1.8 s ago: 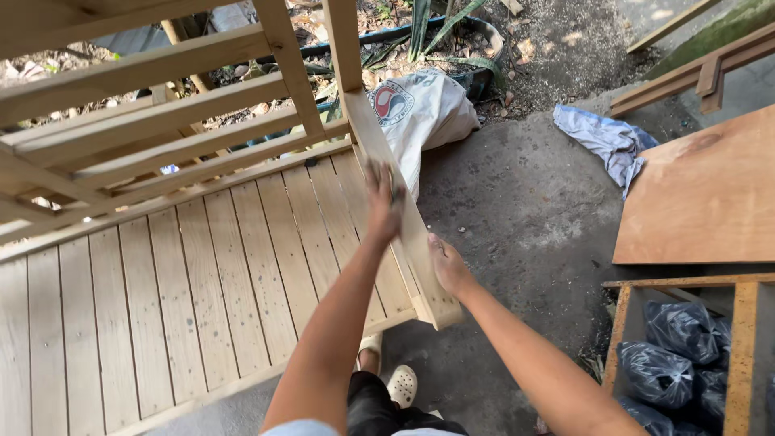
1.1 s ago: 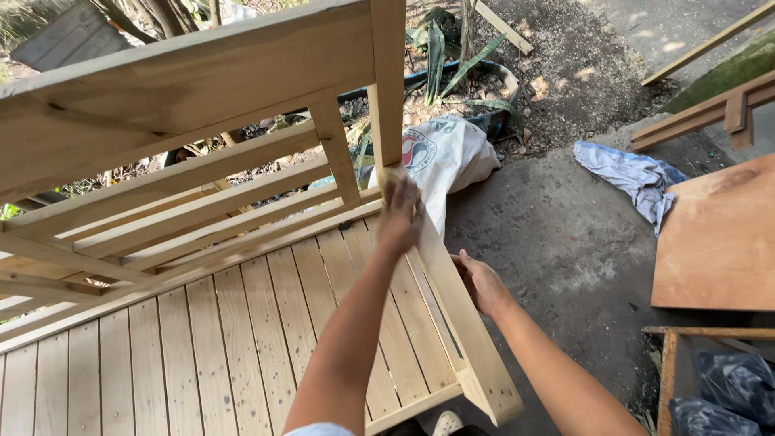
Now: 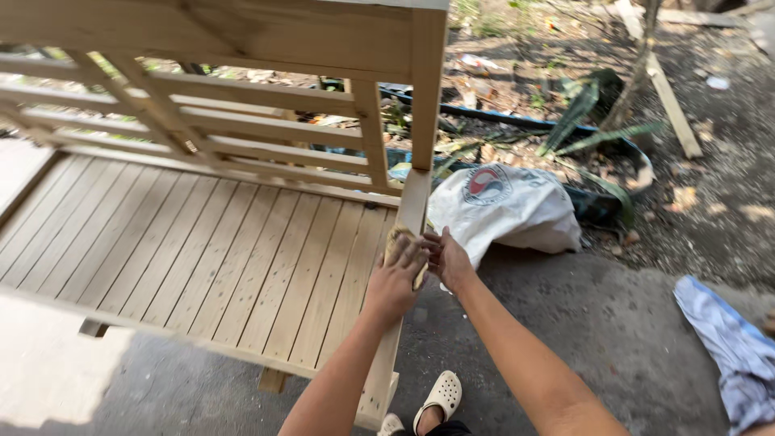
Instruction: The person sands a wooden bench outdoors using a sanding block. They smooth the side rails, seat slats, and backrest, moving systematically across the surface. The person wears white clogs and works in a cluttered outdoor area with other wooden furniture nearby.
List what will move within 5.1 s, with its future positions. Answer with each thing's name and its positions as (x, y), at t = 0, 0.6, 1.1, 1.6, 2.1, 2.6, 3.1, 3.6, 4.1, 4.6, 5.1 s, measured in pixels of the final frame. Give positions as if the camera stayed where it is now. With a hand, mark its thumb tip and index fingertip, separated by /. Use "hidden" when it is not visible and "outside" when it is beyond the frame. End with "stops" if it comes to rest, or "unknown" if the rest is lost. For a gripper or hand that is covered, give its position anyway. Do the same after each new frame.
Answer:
folded yellow and black sandpaper: (404, 252) (377, 348) (388, 251) (356, 212) (388, 57) (308, 57) (318, 61) (329, 38) (342, 80) (329, 73) (340, 81)
left hand: (420, 279)/(427, 252) (392, 383)/(397, 338) (404, 267)/(400, 237) (358, 201)/(347, 196) (433, 56)/(403, 22) (329, 47)/(290, 31) (336, 56)/(299, 49) (357, 28)/(319, 13) (359, 70)/(321, 71) (352, 78)/(318, 69) (353, 78)/(318, 70)
right hand: (442, 218)/(416, 227) (405, 268)/(403, 261) (430, 231)/(418, 234) (435, 68)/(434, 53) (405, 17)/(391, 22) (423, 26)/(401, 36) (419, 29)/(397, 37) (396, 29)/(378, 39) (369, 31)/(351, 48) (368, 24)/(330, 46) (367, 23)/(325, 54)

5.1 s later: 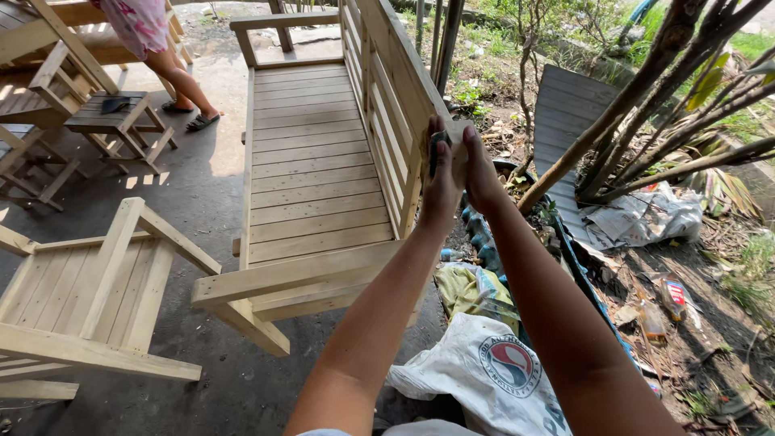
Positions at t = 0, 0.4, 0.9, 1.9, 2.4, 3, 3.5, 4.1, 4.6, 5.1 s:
folded yellow and black sandpaper: (436, 144) (435, 136) (445, 127) (455, 148) (437, 189) (423, 222) (432, 194) hidden hidden (432, 194)
left hand: (438, 148)/(435, 126) (441, 137)/(432, 113) (451, 128)/(441, 105) (458, 154)/(459, 137) (436, 176)/(454, 170) (420, 195)/(442, 198) (433, 180)/(449, 185) (433, 187)/(448, 199) (434, 193)/(449, 209) (452, 198)/(432, 181)
right hand: (468, 122)/(441, 119) (470, 118)/(441, 117) (477, 119)/(445, 123) (492, 142)/(477, 135) (480, 164)/(476, 155) (466, 188)/(461, 181) (460, 189)/(455, 180) (458, 191)/(455, 180) (457, 195)/(459, 181) (465, 201)/(449, 207)

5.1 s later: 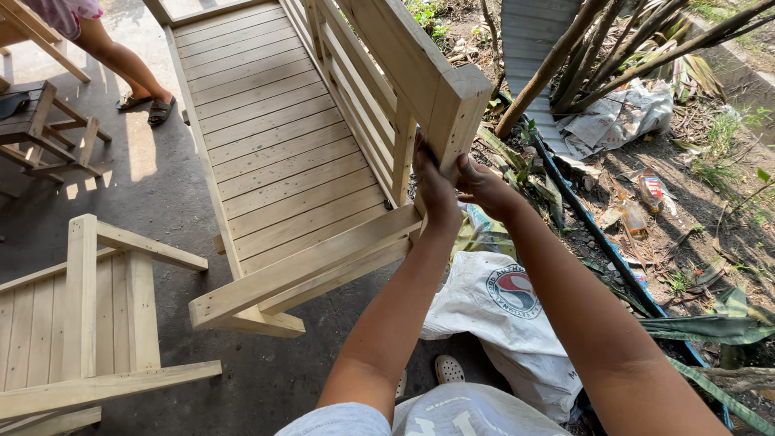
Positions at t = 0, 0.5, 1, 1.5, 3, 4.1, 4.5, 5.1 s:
folded yellow and black sandpaper: (423, 150) (445, 144) (422, 133) (432, 98) (436, 208) (297, 255) (312, 253) (309, 251)
left hand: (446, 151)/(419, 134) (461, 153)/(437, 125) (463, 154)/(472, 129) (466, 142)/(472, 109) (446, 217)/(463, 195) (319, 252)/(304, 238) (336, 253)/(321, 231) (325, 258)/(326, 234)
right hand: (462, 153)/(441, 159) (448, 177)/(438, 157) (495, 122)/(443, 140) (477, 118)/(440, 136) (475, 192)/(446, 204) (426, 216)/(415, 212) (420, 215)/(411, 208) (347, 250)/(337, 227)

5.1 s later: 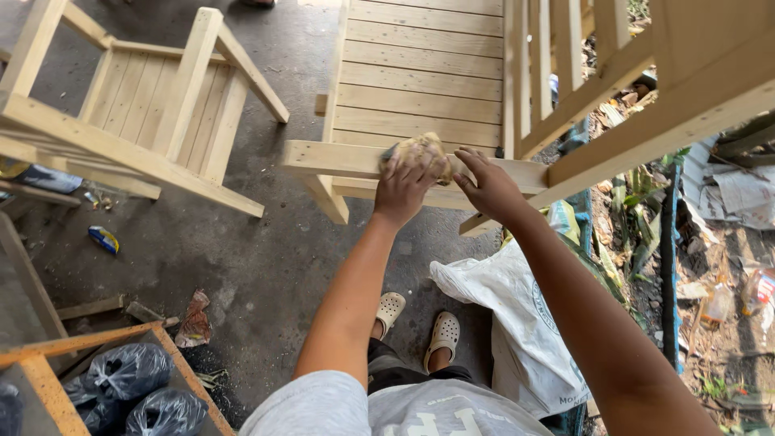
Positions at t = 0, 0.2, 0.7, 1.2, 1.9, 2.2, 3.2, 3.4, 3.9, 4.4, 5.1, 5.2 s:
folded yellow and black sandpaper: (415, 157) (289, 154) (342, 177) (386, 181) (327, 173) (405, 184) (399, 185) (431, 189) (427, 190) (238, 155) (437, 163) (377, 155)
left hand: (424, 173)/(443, 149) (302, 157)/(306, 132) (343, 166)/(340, 162) (368, 171)/(379, 173) (322, 169)/(334, 165) (382, 171)/(394, 175) (379, 178)/(386, 170) (409, 175)/(419, 170) (395, 177)/(400, 168) (275, 123)/(273, 145) (472, 192)/(483, 178) (404, 181)/(414, 176)
right hand: (454, 177)/(456, 149) (437, 174)/(438, 149) (413, 157)/(409, 145) (410, 162)/(403, 146) (417, 159)/(398, 142) (422, 161)/(398, 143) (415, 157)/(399, 139) (425, 162)/(402, 141) (426, 159)/(408, 144) (426, 160)/(414, 148) (520, 194)/(523, 179) (545, 193)/(547, 179)

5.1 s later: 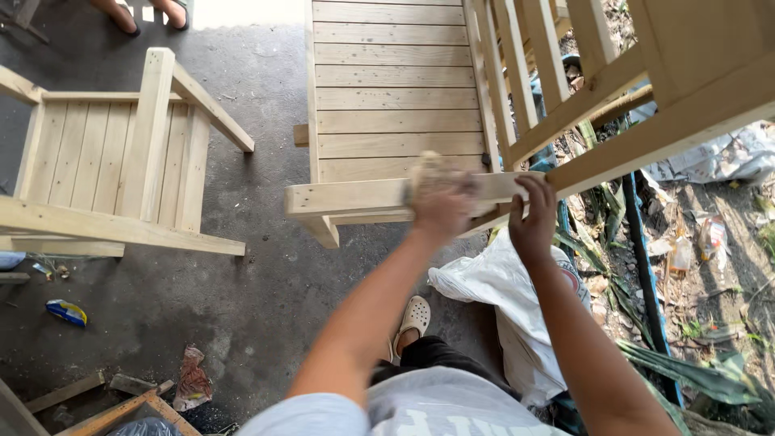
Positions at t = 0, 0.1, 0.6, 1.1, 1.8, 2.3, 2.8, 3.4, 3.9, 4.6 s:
folded yellow and black sandpaper: (430, 177) (371, 179) (425, 183) (452, 189) (310, 214) (359, 199) (349, 172) (338, 142) (394, 84) (392, 152)
left hand: (469, 200)/(477, 185) (402, 200)/(410, 194) (460, 188)/(465, 168) (482, 218)/(485, 206) (330, 229)/(336, 210) (380, 231)/(394, 203) (387, 237)/(397, 233) (336, 131)/(352, 134) (384, 84)/(402, 77) (372, 170)/(396, 169)
right hand: (516, 196)/(517, 181) (539, 191)/(539, 178) (478, 190)/(480, 169) (487, 175)/(490, 161) (328, 200)/(344, 180) (380, 196)/(389, 181) (407, 199)/(413, 199) (389, 148)/(407, 160) (366, 150)/(396, 148) (390, 190)/(413, 195)

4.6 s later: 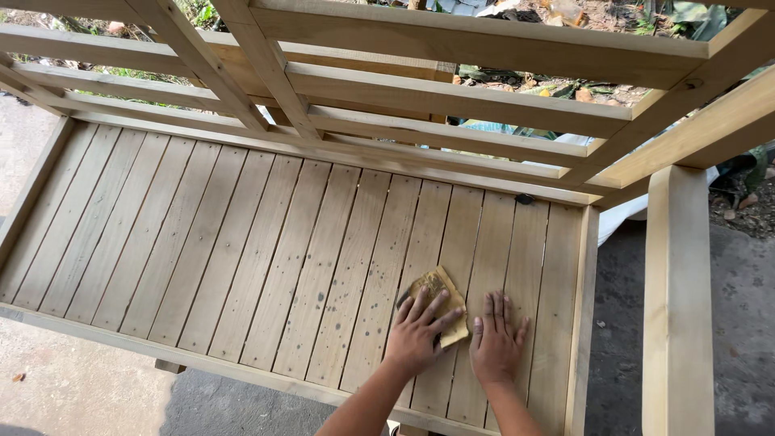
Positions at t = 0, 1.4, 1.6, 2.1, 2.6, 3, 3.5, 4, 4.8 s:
folded yellow and black sandpaper: (435, 304) (442, 251) (443, 287) (436, 296) (434, 291) (441, 289) (446, 260) (434, 241) (432, 287)
left hand: (455, 339)/(461, 306) (463, 278)/(467, 254) (461, 323)/(468, 297) (453, 331)/(460, 305) (455, 322)/(461, 299) (469, 310)/(469, 281) (470, 280)/(471, 254) (460, 261)/(455, 236) (455, 312)/(458, 283)

